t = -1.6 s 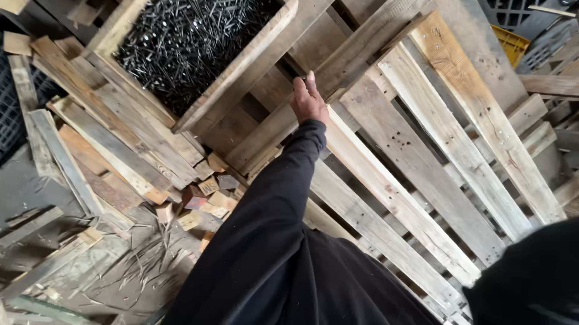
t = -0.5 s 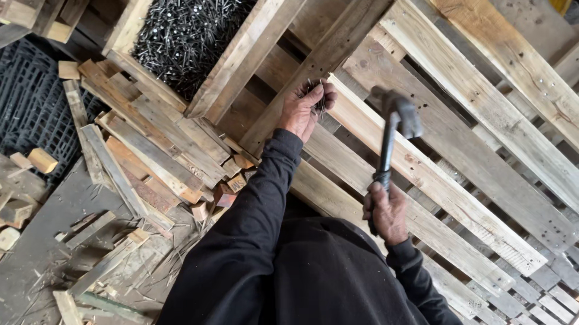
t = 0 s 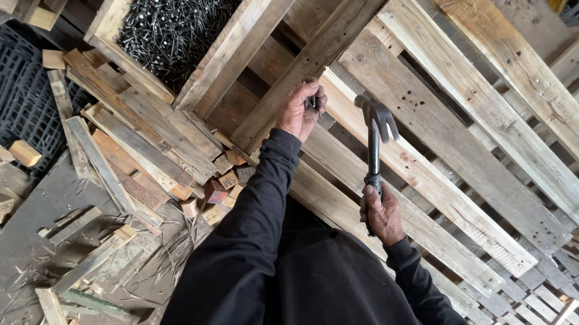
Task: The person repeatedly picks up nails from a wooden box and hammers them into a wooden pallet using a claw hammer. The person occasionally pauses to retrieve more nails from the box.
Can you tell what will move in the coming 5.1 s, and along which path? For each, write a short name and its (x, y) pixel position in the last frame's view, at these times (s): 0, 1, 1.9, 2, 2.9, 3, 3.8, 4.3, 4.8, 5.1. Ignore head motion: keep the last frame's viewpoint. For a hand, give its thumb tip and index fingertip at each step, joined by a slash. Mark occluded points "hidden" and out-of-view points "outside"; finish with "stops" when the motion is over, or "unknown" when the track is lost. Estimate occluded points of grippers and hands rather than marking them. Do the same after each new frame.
claw hammer: (374, 152) (382, 125) (350, 165) (348, 163) (376, 124) (449, 90) (433, 150) (353, 128) (354, 128) (374, 140)
handful of nails: (313, 100) (318, 88) (281, 108) (281, 108) (302, 92) (300, 94) (285, 83) (275, 90) (291, 93) (300, 100)
left hand: (314, 85)/(313, 87) (333, 82)/(332, 75) (298, 106)/(295, 103) (298, 109)/(294, 102) (319, 82)/(313, 83) (319, 82)/(315, 82) (287, 75)/(285, 77) (286, 77)/(287, 79) (303, 85)/(303, 83) (311, 88)/(309, 82)
right hand: (367, 183)/(363, 188) (373, 161)/(371, 166) (349, 204)/(345, 206) (348, 206)/(342, 210) (386, 154)/(387, 167) (436, 156)/(424, 156) (385, 140)/(381, 142) (357, 142)/(356, 154) (359, 146)/(362, 160) (369, 178)/(366, 179)

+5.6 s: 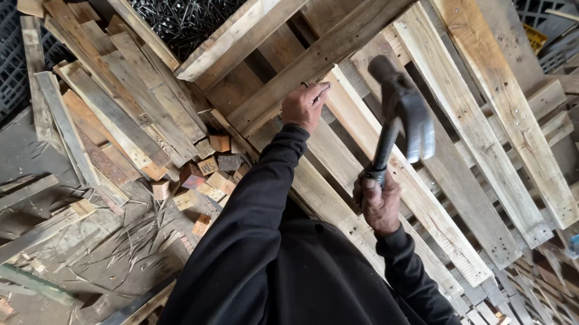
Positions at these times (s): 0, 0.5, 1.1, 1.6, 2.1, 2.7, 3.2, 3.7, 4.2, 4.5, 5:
claw hammer: (387, 140) (502, 196) (343, 132) (348, 137) (353, 129) (336, 165) (343, 165) (336, 145) (342, 142) (352, 163) (464, 209)
handful of nails: (317, 95) (283, 73) (285, 70) (284, 69) (271, 104) (268, 110) (287, 108) (289, 109) (268, 109) stops
left hand: (326, 89)/(326, 84) (286, 55)/(283, 43) (292, 63)/(285, 57) (290, 57)/(288, 63) (261, 81)/(268, 86) (280, 99)/(281, 98) (297, 101)/(296, 95) (300, 104)/(300, 98) (282, 108)/(277, 108) (285, 106)/(280, 106) (286, 103)/(283, 103)
right hand: (368, 177)/(360, 176) (406, 182)/(396, 164) (365, 143)/(355, 155) (359, 153)/(357, 165) (350, 157)/(349, 169) (337, 202)/(339, 204) (340, 195)/(339, 198) (339, 181)/(338, 187) (343, 179)/(340, 188) (346, 194)/(342, 197) (378, 205)/(367, 191)

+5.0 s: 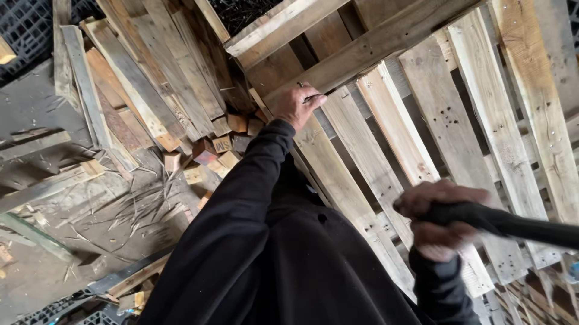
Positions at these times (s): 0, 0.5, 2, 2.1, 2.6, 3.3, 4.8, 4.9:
claw hammer: (520, 227) (566, 187) (376, 164) (368, 172) (360, 167) (356, 167) (356, 157) (370, 150)
handful of nails: (309, 97) (312, 92) (319, 128) (321, 132) (318, 143) (298, 140) (316, 112) (315, 109)
left hand: (328, 95)/(323, 95) (333, 90)/(323, 91) (311, 106)/(320, 101) (314, 113)/(323, 107) (320, 124)/(320, 130) (303, 117)/(300, 130) (334, 107)/(335, 100) (331, 104)/(332, 95)
right hand: (427, 211)/(413, 195) (471, 191)/(453, 163) (366, 197)/(363, 195) (362, 197)/(360, 199) (357, 195)/(352, 204) (349, 189)/(346, 198) (358, 187)/(354, 191) (370, 188)/(362, 193)

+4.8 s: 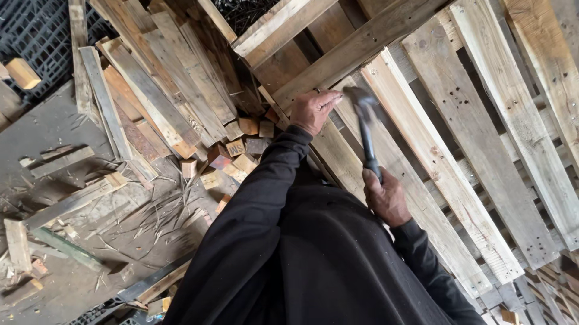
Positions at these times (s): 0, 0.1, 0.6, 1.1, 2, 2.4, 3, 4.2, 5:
claw hammer: (367, 144) (380, 135) (395, 125) (409, 113) (387, 135) (362, 170) (363, 160) (551, 155) (369, 155)
handful of nails: (324, 103) (322, 100) hidden hidden (294, 138) (295, 145) (303, 108) hidden hidden
left hand: (341, 97)/(342, 89) (337, 94)/(338, 85) (308, 53)/(305, 65) (300, 57)/(301, 55) (296, 116)/(297, 119) (288, 122)/(297, 125) (318, 97)/(317, 93) (274, 71)/(264, 74) (265, 73)/(257, 68)
right hand: (371, 173)/(367, 179) (383, 173)/(375, 179) (403, 166)/(393, 174) (411, 157)/(402, 164) (385, 161)/(384, 171) (366, 191)/(366, 197) (367, 188)/(368, 194) (503, 184)/(471, 174) (370, 172)/(374, 182)

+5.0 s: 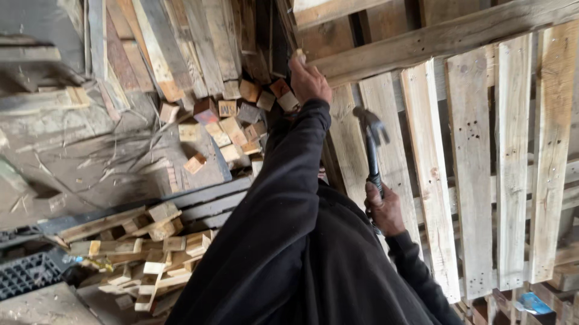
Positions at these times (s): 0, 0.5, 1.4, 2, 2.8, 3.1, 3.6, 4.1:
claw hammer: (374, 162) (365, 156) (363, 175) (360, 167) (380, 165) (410, 157) (461, 181) (543, 164)
handful of nails: hidden (293, 108) (306, 139) (308, 111) (315, 112) (314, 111) hidden hidden
left hand: (305, 48)/(298, 39) (283, 83)/(292, 86) (311, 118)/(309, 122) (325, 108)/(327, 105) (336, 106)/(337, 99) (324, 98)/(323, 90) (305, 124)/(311, 123) (306, 122)/(305, 119)
right hand: (371, 179)/(368, 189) (361, 177)/(359, 188) (359, 195)/(354, 201) (354, 188)/(354, 195) (364, 190)/(361, 188) (391, 189)/(382, 180) (448, 173)/(464, 159) (501, 158)/(483, 150)

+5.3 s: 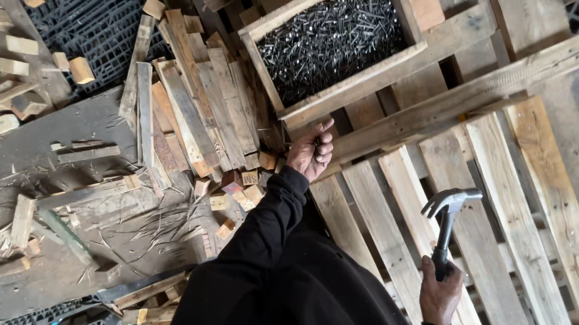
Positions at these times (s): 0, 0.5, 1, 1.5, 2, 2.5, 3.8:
claw hammer: (444, 237) (413, 207) stops
handful of nails: (318, 148) (274, 100) (277, 109) (283, 96) (290, 81) (291, 82) (294, 69)
small pinch of nails: hidden hidden hidden (314, 97) (332, 77) (297, 85) (328, 68)
left hand: (318, 125)/(330, 123) (261, 85)/(271, 91) (266, 94)/(274, 100) (266, 88)/(273, 92) (269, 65)/(289, 69) (270, 66)/(290, 65) (266, 50)/(283, 56)
right hand: (423, 256)/(441, 264) (300, 96)/(292, 66) (311, 98)/(308, 85) (312, 100)/(318, 93) (337, 72)/(332, 76) (319, 100)/(311, 82) (342, 69)/(341, 74)

